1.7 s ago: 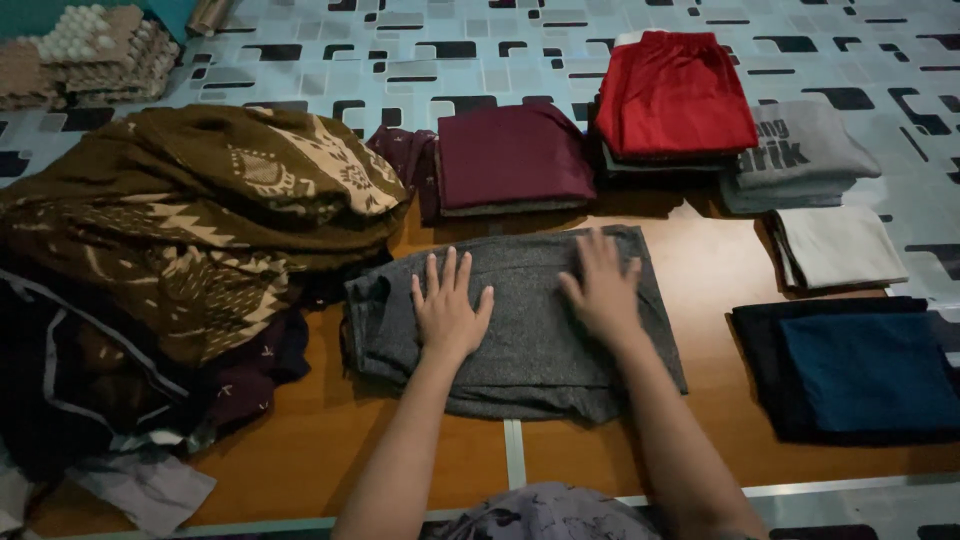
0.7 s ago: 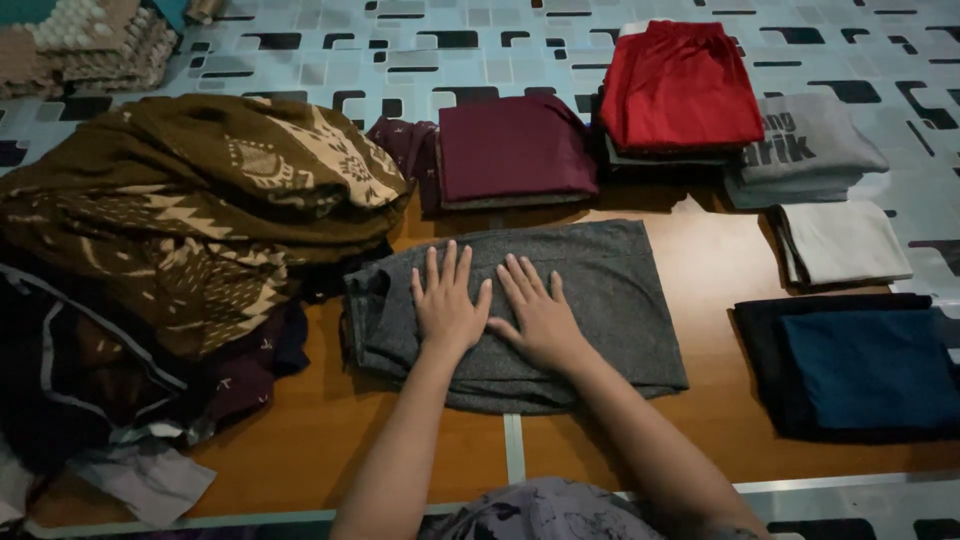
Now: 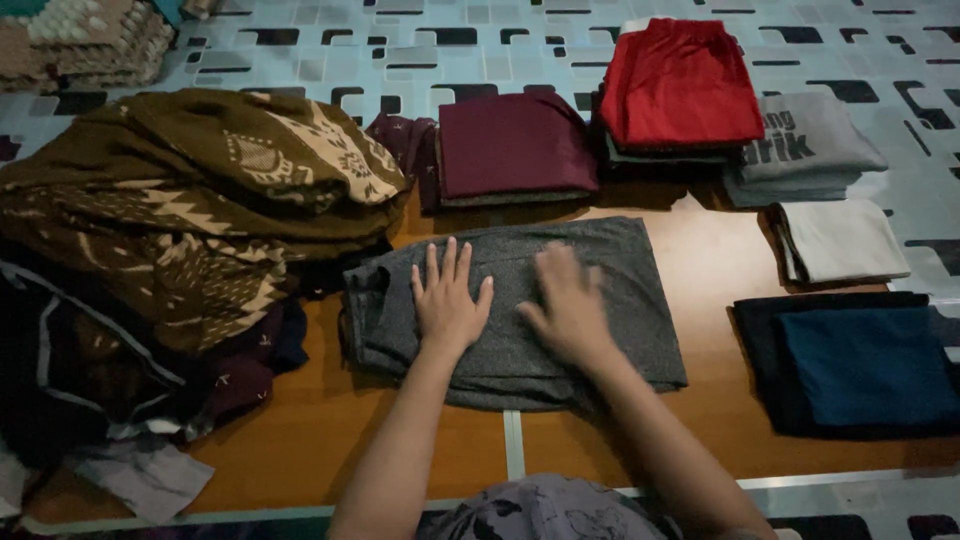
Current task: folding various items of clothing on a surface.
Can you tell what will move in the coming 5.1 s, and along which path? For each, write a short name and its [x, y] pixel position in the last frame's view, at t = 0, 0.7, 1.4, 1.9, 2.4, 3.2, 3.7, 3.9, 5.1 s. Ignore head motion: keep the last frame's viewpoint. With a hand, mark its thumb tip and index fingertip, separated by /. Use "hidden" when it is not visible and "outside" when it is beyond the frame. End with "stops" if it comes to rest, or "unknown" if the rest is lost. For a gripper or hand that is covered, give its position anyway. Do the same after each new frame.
left hand: [488, 280]/[464, 245] [567, 312]/[546, 264] [499, 317]/[482, 274] stops
right hand: [527, 305]/[550, 251] [590, 289]/[612, 246] [562, 293]/[588, 248] [585, 306]/[607, 260] [499, 349]/[507, 293] [521, 341]/[536, 285] [577, 306]/[618, 263] [516, 335]/[536, 276] [609, 304]/[642, 264]

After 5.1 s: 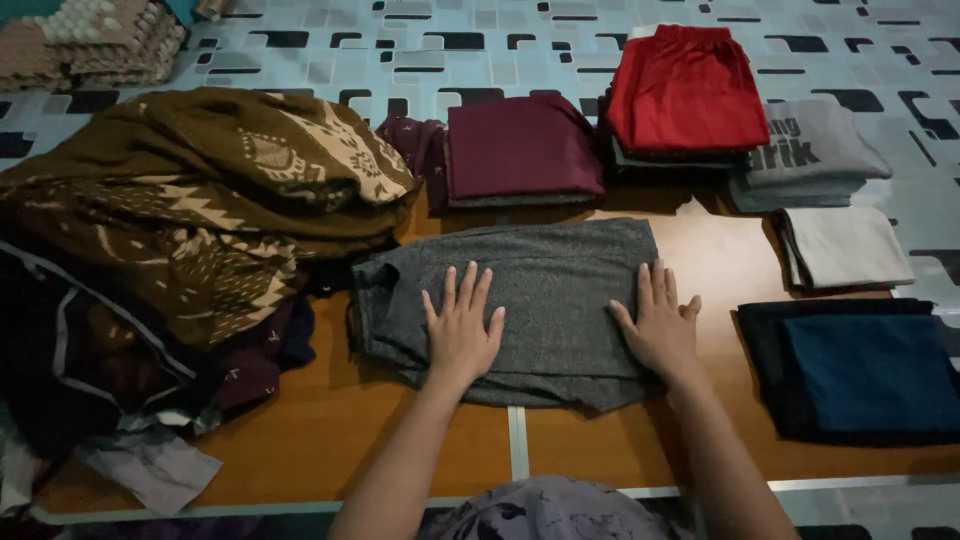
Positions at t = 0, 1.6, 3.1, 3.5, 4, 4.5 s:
left hand: [499, 310]/[485, 271] outside outside [505, 283]/[491, 247] [477, 281]/[455, 246] [477, 282]/[455, 246]
right hand: [611, 304]/[645, 264] [590, 290]/[617, 248] [589, 290]/[616, 248] [515, 319]/[527, 268] [573, 273]/[601, 235] [548, 270]/[566, 226]

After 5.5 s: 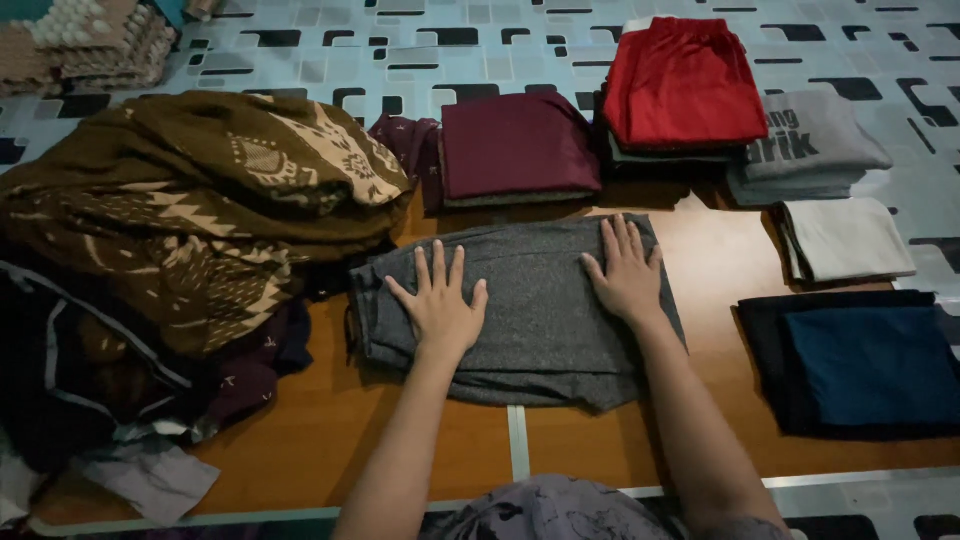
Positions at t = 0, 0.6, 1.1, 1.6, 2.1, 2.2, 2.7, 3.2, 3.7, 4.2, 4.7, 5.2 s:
right hand: [583, 258]/[606, 220] [553, 272]/[567, 227] [495, 296]/[509, 247] [594, 259]/[619, 222] [508, 306]/[516, 256] [549, 282]/[562, 237] [556, 278]/[577, 233] [585, 262]/[604, 223] [508, 308]/[518, 257] [591, 263]/[616, 226] [531, 291]/[544, 243] [549, 280]/[571, 233]

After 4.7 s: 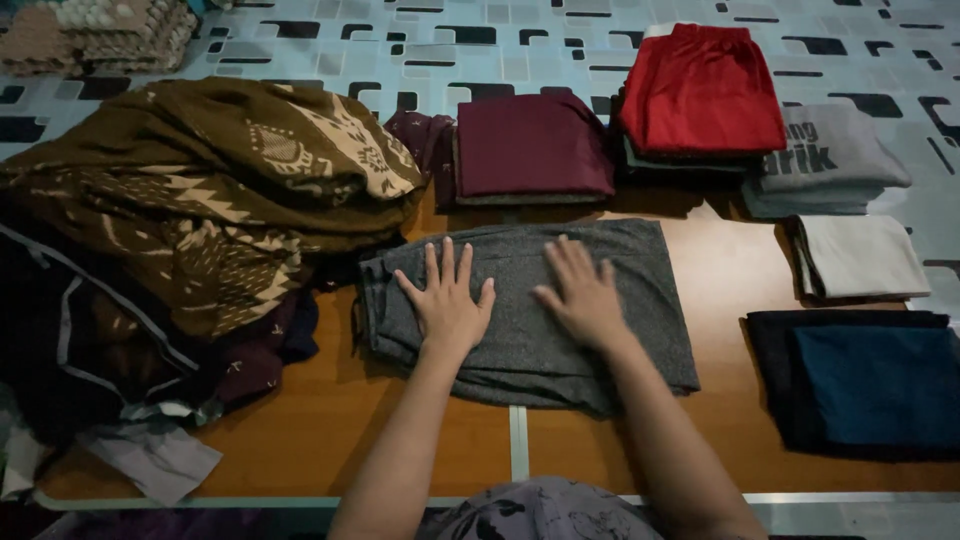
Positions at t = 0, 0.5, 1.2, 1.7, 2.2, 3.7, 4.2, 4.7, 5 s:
right hand: [537, 290]/[552, 243] [555, 280]/[579, 234] [584, 267]/[613, 228] [582, 267]/[604, 227] [508, 309]/[515, 259] [548, 284]/[564, 236] [603, 262]/[628, 225] [516, 307]/[524, 257] [590, 265]/[611, 225]

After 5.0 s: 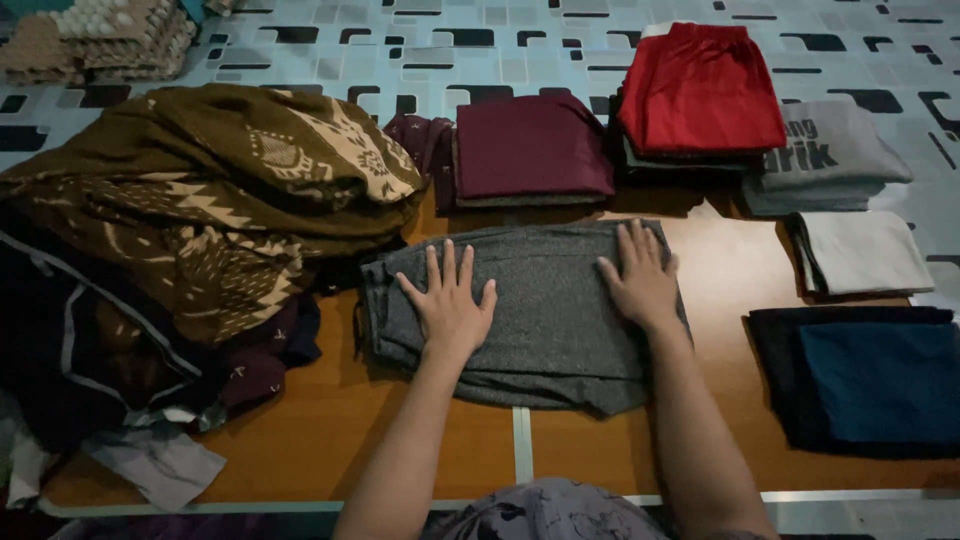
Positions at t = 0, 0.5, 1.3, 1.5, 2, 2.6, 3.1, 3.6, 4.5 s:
left hand: [488, 281]/[465, 246] [488, 281]/[465, 246] [488, 281]/[464, 245] [488, 282]/[464, 246] [489, 281]/[465, 245] [489, 282]/[466, 246] [488, 282]/[464, 246] [490, 282]/[466, 246] [564, 336]/[543, 288]
right hand: [591, 265]/[611, 225] [520, 308]/[528, 257] [528, 298]/[541, 247] [535, 295]/[541, 248] [564, 275]/[587, 233] [607, 261]/[633, 224] [526, 302]/[537, 252] [541, 295]/[564, 247] [657, 316]/[694, 285]

